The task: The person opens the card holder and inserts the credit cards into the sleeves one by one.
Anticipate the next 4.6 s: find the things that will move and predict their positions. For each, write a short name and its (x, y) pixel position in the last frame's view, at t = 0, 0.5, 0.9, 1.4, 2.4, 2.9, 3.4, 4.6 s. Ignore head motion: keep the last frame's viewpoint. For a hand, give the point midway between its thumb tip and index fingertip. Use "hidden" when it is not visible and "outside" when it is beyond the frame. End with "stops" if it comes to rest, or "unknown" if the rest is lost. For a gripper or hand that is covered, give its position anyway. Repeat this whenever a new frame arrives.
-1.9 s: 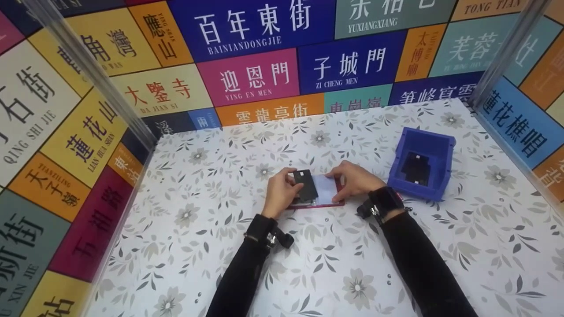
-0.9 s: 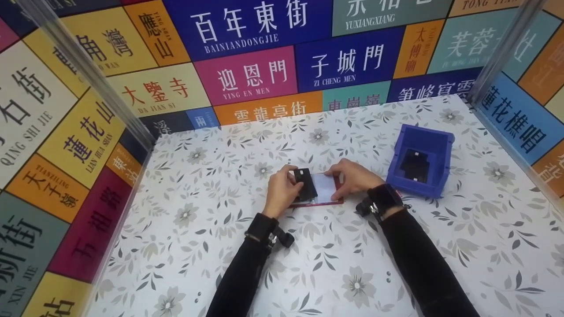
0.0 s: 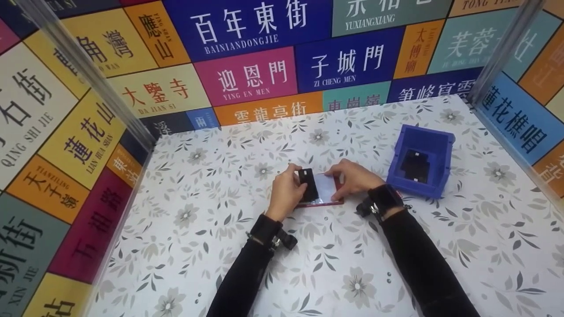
black credit card: (308, 185) (314, 188) (322, 188) (325, 189) (325, 186) (302, 189) hidden hidden
left hand: (309, 173) (312, 177) (320, 181) (327, 184) (308, 187) stops
right hand: (335, 184) (334, 184) (335, 186) (334, 186) (329, 170) (311, 178) unknown

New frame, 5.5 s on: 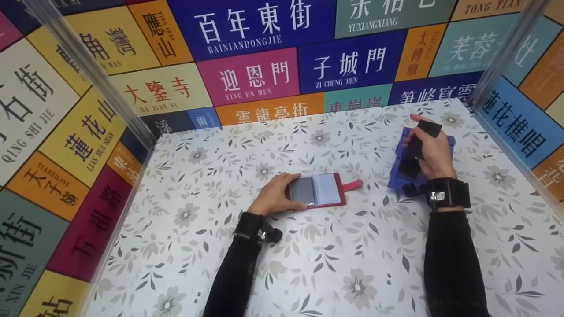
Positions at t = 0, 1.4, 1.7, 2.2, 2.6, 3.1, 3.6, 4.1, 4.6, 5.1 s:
black credit card: (424, 137) (324, 178) (324, 180) (319, 190) (308, 190) (302, 191) stops
right hand: (418, 117) (333, 165) (333, 169) (323, 180) (317, 178) (315, 188) (357, 135) (423, 137) (420, 144) (416, 144)

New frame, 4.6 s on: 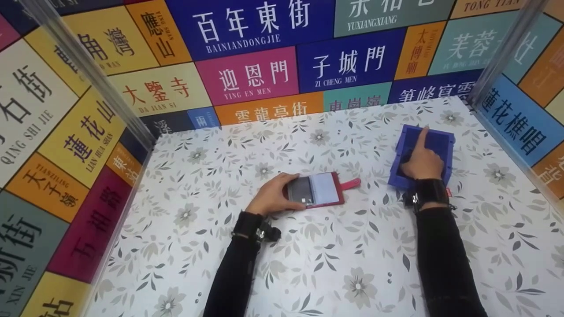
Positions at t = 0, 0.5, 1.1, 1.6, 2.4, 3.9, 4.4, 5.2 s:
black credit card: hidden hidden hidden hidden (425, 128) (304, 178) (301, 183) (306, 185)
left hand: (308, 186) (308, 186) (308, 186) (308, 186) (308, 186) (304, 167) (300, 173) (305, 175)
right hand: (419, 143) (416, 142) (415, 145) (419, 152) (433, 106) (320, 167) (340, 182) (340, 182)

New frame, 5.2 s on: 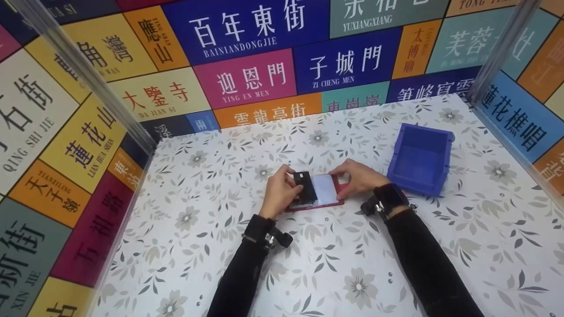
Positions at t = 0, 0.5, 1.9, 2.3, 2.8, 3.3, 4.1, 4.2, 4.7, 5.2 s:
black credit card: (305, 187) (307, 190) (325, 188) (324, 189) (324, 189) (324, 189) (324, 186) (322, 185) (304, 191) hidden
left hand: (304, 176) (307, 178) (324, 186) (306, 189) stops
right hand: (339, 183) (339, 183) (339, 183) (338, 182) (336, 184) (335, 185) (330, 168) (327, 166) (312, 184) (325, 176)

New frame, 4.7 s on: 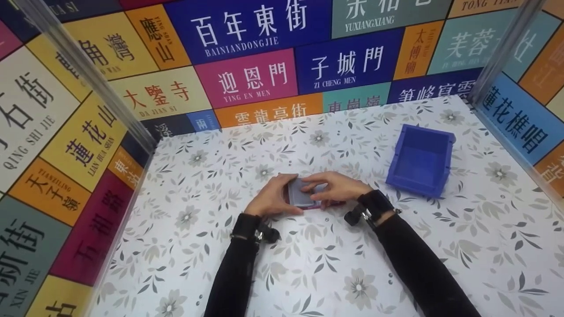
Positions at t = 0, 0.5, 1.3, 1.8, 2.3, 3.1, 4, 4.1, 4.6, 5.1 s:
red card holder: (315, 192) (314, 191) (314, 192) (315, 192) (317, 193) (327, 189) (321, 190) stops
left hand: (306, 189) (306, 189) (302, 189) (291, 185) (295, 184) (331, 188) (321, 187) (322, 188) (325, 193) (327, 189)
right hand: (312, 185) (326, 176) (346, 178) (348, 182) (349, 183) (342, 183) (344, 183) (346, 183) (353, 185) (351, 184)

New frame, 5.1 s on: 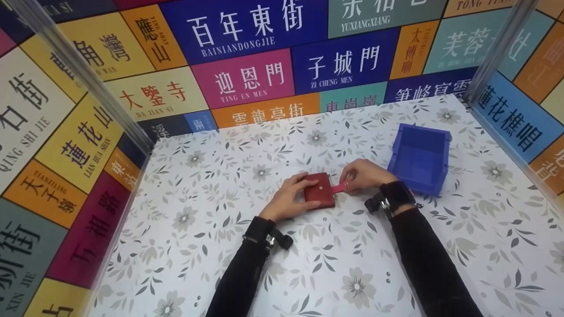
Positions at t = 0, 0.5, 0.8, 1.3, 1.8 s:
right hand: (349, 183) (336, 180) (332, 177) (323, 179) (323, 181)

